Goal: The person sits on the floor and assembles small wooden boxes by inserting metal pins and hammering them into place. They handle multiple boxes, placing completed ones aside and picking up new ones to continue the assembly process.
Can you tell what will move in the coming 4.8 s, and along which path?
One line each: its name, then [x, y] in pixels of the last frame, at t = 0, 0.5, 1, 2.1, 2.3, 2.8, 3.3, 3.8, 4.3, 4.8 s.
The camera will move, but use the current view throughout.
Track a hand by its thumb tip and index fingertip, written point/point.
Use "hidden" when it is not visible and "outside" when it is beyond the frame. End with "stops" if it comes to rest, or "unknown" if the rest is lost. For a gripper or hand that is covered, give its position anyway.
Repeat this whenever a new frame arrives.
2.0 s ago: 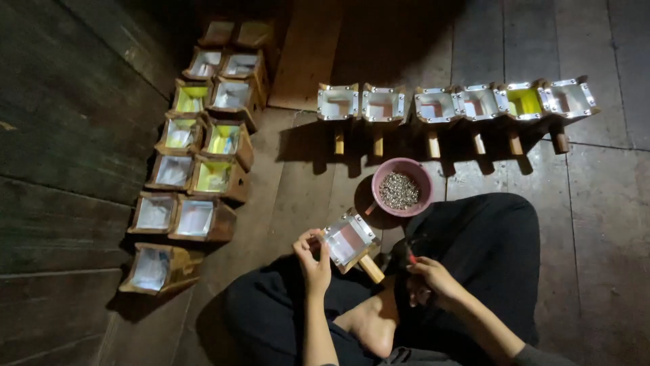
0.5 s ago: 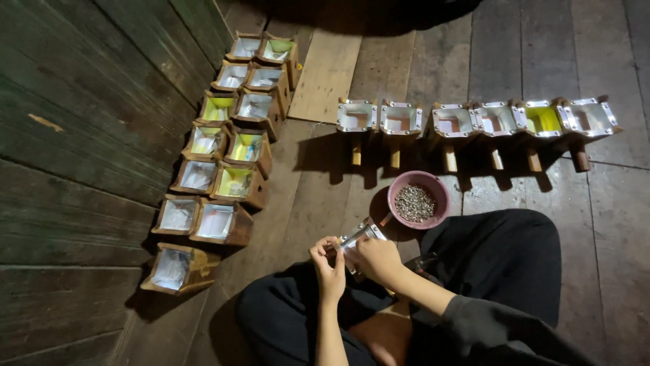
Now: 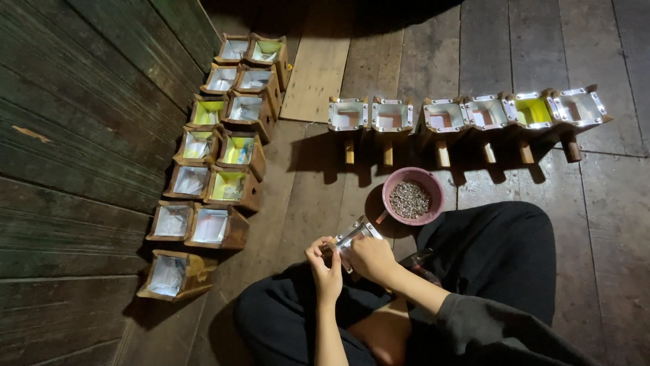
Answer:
wooden box with peg handle and metal-trimmed window: [357, 241] [357, 240] [358, 240] [358, 240] [359, 240] [362, 240] [362, 243] [348, 247] [348, 254] [339, 257]
thin metal strip: [347, 239] [346, 239] [346, 238] [345, 237] [346, 237] [344, 239] [345, 242] [352, 234] [423, 224] [426, 213]
left hand: [335, 251]/[324, 252] [334, 250]/[324, 253] [335, 248]/[322, 254] [336, 248]/[323, 255] [335, 249]/[322, 255] [335, 252]/[326, 251] [336, 252]/[326, 255] [330, 252]/[318, 251] [323, 254]/[313, 260] [338, 249]/[316, 252]
right hand: [349, 252]/[361, 254] [350, 251]/[363, 254] [354, 259]/[356, 252] [349, 259]/[355, 255] [349, 261]/[355, 250] [343, 255]/[354, 250] [342, 250]/[354, 248] [359, 248]/[356, 231] [432, 223]/[433, 215] [438, 217]/[439, 213]

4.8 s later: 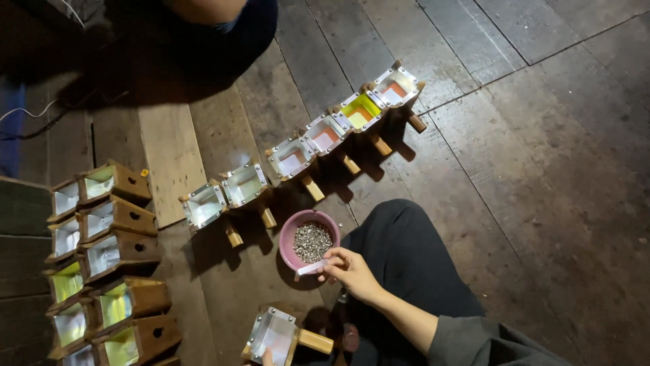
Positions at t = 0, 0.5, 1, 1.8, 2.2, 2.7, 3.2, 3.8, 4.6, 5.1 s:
thin metal strip: [312, 268] [313, 260] [307, 277] [279, 347] [282, 343] [336, 326] [305, 325] outside [289, 340] [292, 350]
left hand: [269, 333]/[252, 348] [267, 345]/[252, 356] [262, 354]/outside [282, 352]/[266, 363] [284, 349]/[277, 359] [352, 326]/[333, 338] [311, 335]/[322, 342] outside [288, 356]/outside [287, 352]/outside
right hand: [323, 266]/[324, 260] [324, 263]/[325, 256] [317, 277]/[316, 267] [291, 326]/[282, 322] [294, 323]/[298, 323] [376, 308]/[343, 303] [363, 325]/[317, 297] outside/[312, 364] [309, 357]/[279, 330] [301, 352]/[297, 342]

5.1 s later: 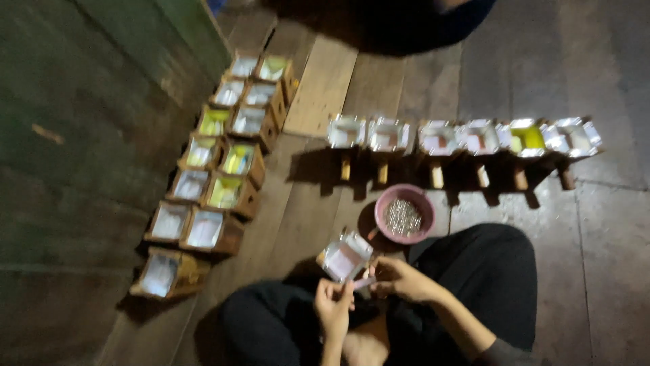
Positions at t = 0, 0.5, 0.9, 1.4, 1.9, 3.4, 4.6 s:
left hand: [351, 283]/[338, 296] [349, 285]/[336, 303] [363, 286]/[342, 290] [360, 286]/[351, 281] [359, 283]/[352, 280] [355, 283]/[348, 280] [358, 279]/[345, 287]
right hand: [371, 289]/[374, 279] [371, 289]/[367, 274] [370, 265]/[365, 259] [371, 266]/[368, 262] [374, 266]/[369, 262] [372, 268]/[370, 263] [362, 265]/[367, 263]

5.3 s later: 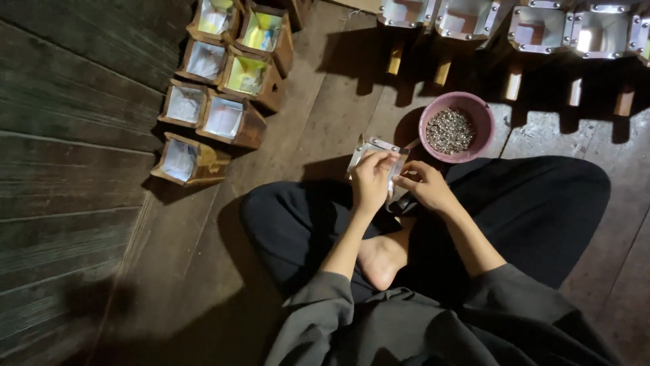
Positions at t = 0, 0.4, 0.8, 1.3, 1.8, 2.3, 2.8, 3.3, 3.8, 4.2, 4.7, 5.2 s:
claw hammer with red and black handle: hidden [405, 205] [405, 205] [438, 191] [476, 183] [437, 189] [441, 184] [457, 182] [430, 228] [407, 222] stops
left hand: [393, 154]/[396, 155] [396, 155]/[400, 155] [395, 157]/[403, 157] [406, 156]/[409, 159] [404, 159]/[410, 161] [396, 160]/[403, 163] [396, 160]/[406, 161] [403, 161]/[406, 163] [397, 165]/[399, 130] [396, 168]/[385, 145] [391, 166]/[378, 146] [391, 166]/[380, 148]
right hand: [396, 180]/[400, 175] [395, 182]/[398, 177] [406, 182]/[413, 172] [430, 209]/[435, 203] [471, 210]/[473, 185] [436, 216]/[444, 185] [443, 211]/[447, 183] [453, 213]/[457, 180] [427, 244]/[428, 228] [402, 208]/[406, 200] [397, 150]/[398, 151] [589, 106]/[548, 95]

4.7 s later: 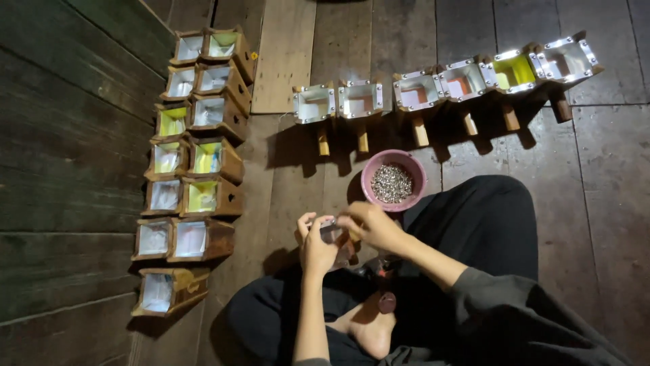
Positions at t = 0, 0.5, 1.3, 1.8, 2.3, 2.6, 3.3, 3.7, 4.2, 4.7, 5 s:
claw hammer with red and black handle: [385, 282] [385, 282] [385, 282] [385, 282] [385, 282] [385, 282] [385, 282] [385, 282] [382, 280] [418, 270] [420, 225]
small metal pin: hidden hidden hidden hidden [395, 175] [358, 218] [346, 226] [344, 224] hidden hidden hidden
right hand: [340, 223]/[342, 223] [451, 155]/[423, 153] [399, 186]/[400, 174] [393, 200]/[400, 193] [395, 177]/[396, 173] [360, 215]/[360, 211] [343, 226]/[349, 228] [343, 224]/[352, 227] [355, 284]/[378, 275] [420, 292]/[414, 276] [400, 258]/[400, 227]

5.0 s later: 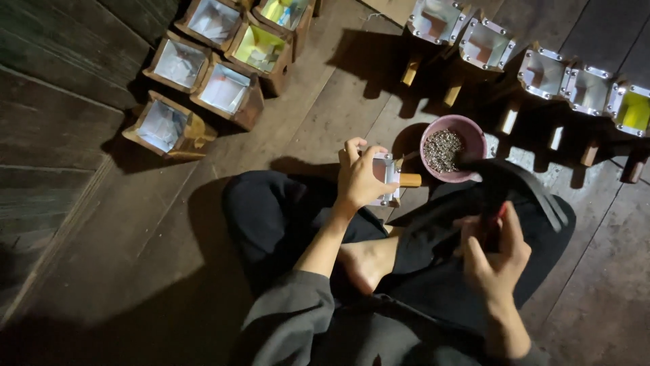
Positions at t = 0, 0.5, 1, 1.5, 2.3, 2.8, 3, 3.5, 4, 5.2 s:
wooden box with peg handle and metal-trimmed window: [383, 179] [380, 180] [383, 183] [381, 178] [376, 157] [386, 170] [386, 170] [386, 170] [386, 170] [375, 172]
claw hammer with red and black handle: [500, 208] [472, 197] [447, 212] [404, 221] [393, 229] [391, 227] [390, 228] hidden hidden [404, 238]
thin metal strip: [396, 181] [394, 182] [397, 186] [400, 183] [380, 178] [367, 174] [367, 174] [367, 174] [367, 174] [356, 175]
left hand: [394, 186]/[383, 156] [394, 189]/[379, 156] [395, 189]/[380, 155] [368, 170]/[355, 143] [410, 167]/[420, 174] [502, 282]/[548, 291] [461, 279]/[489, 271] [436, 241]/[441, 218] [403, 222]/[408, 221] [355, 160]/[362, 160]
right hand: [464, 228]/[487, 200] [447, 214]/[469, 187] [434, 233]/[445, 208] [397, 225]/[393, 225] [389, 219]/[395, 225] [385, 211]/[394, 216] [386, 212]/[394, 218] [425, 193]/[418, 187] [419, 218]/[415, 209] [409, 259]/[405, 249]

